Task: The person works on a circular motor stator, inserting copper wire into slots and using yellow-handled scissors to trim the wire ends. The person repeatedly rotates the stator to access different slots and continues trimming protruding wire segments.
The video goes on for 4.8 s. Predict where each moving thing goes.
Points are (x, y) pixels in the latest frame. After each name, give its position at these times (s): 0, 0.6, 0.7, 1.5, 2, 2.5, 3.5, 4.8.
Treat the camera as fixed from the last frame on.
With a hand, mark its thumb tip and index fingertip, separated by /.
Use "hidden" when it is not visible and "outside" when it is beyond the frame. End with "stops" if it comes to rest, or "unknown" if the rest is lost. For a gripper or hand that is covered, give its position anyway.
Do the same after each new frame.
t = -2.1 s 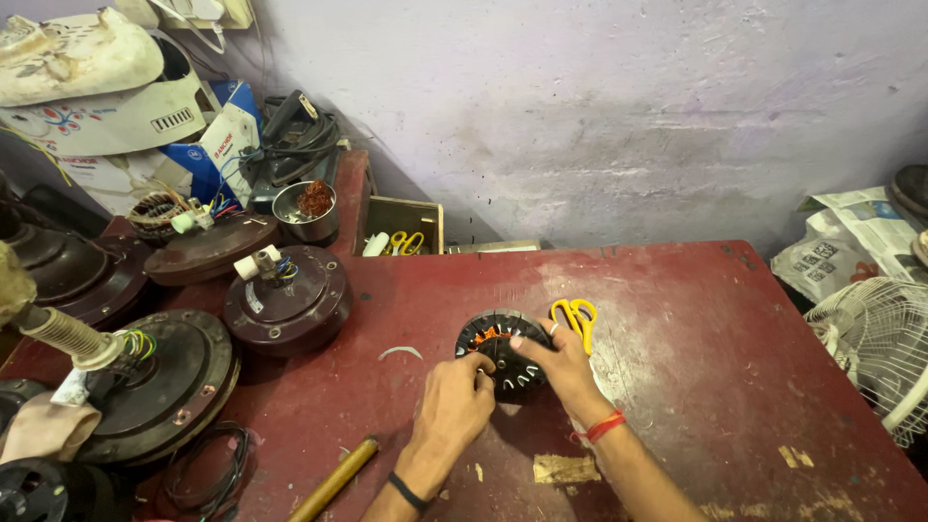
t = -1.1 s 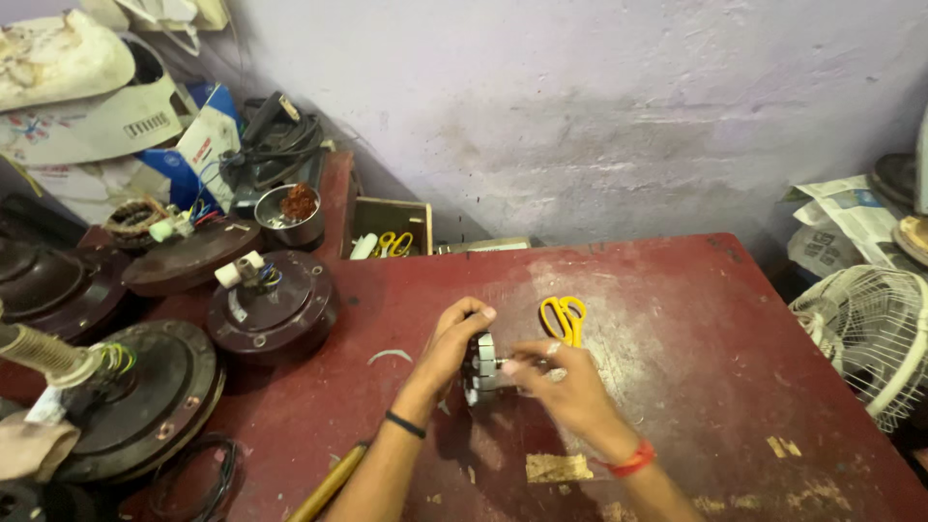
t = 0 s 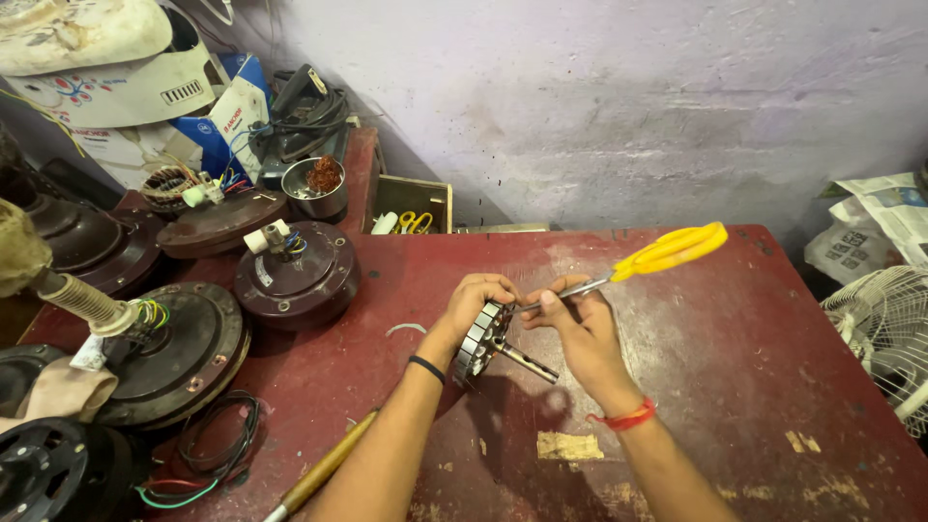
round black motor stator with shaft: (483, 342) (480, 346) (479, 345) (483, 341) (502, 341) (519, 330) stops
large yellow-handled scissors: (621, 273) (600, 275) (603, 292) (600, 280) (626, 256) (609, 313) stops
left hand: (505, 296)/(518, 300) (503, 300)/(512, 304) (501, 300)/(513, 302) (499, 293)/(510, 296) (482, 289)/(485, 307) (508, 282)/(498, 297) (520, 313)/(505, 290) (508, 309)/(510, 287)
right hand: (549, 295)/(548, 294) (535, 299)/(537, 300) (533, 307)/(533, 307) (532, 300)/(537, 298) (600, 298)/(591, 308) (624, 349)/(632, 348) (573, 338)/(568, 337) (525, 357)/(538, 344)

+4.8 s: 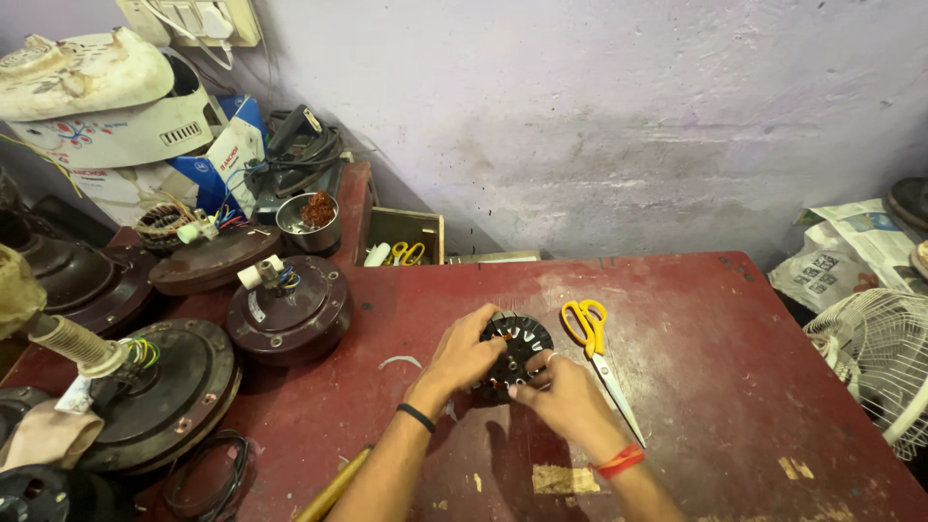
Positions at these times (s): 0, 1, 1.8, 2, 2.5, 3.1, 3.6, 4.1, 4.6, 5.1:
round black motor stator with shaft: (512, 358) (534, 363) (536, 362) (536, 365) (527, 359) (517, 358) stops
large yellow-handled scissors: (596, 354) (596, 354) (596, 354) (596, 354) (596, 354) (596, 354) (597, 354) (578, 333) (595, 299) (581, 360)
left hand: (501, 342)/(503, 319) (536, 361)/(536, 337) (537, 358)/(534, 319) (532, 365)/(545, 327) (515, 351)/(514, 320) (503, 351)/(506, 331) (502, 351)/(508, 334) (502, 343)/(508, 339) (513, 342)/(517, 334) (512, 344)/(517, 340)
right hand: (519, 390)/(532, 377) (558, 317)/(557, 318) (551, 363)/(549, 360) (544, 361)/(543, 356) (532, 376)/(533, 371) (525, 403)/(524, 401) (599, 403)/(612, 387) (590, 394)/(592, 397) (537, 326)/(532, 319) (533, 348)/(529, 336)

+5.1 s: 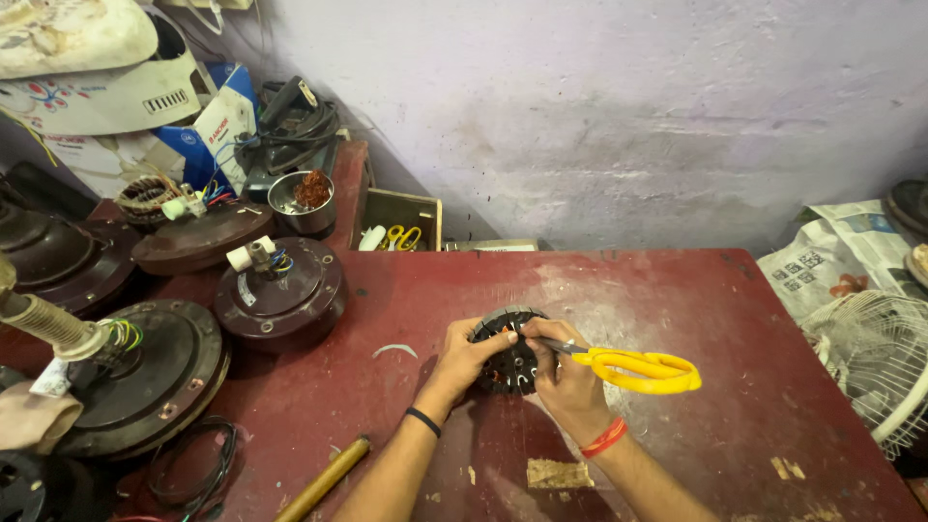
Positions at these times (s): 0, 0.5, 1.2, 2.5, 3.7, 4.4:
round black motor stator with shaft: (510, 352) (521, 349) (506, 374) (496, 382) (499, 380) (506, 385)
large yellow-handled scissors: (586, 357) (645, 384) (628, 352) (544, 299) (621, 317) (629, 325)
left hand: (513, 336)/(517, 332) (518, 326)/(511, 319) (484, 365)/(499, 345) (474, 363)/(492, 345) (477, 358)/(500, 348) (489, 361)/(503, 349)
right hand: (534, 341)/(531, 329) (569, 343)/(572, 332) (561, 340)/(548, 352) (507, 324)/(516, 348) (558, 323)/(546, 337) (576, 331)/(567, 338)

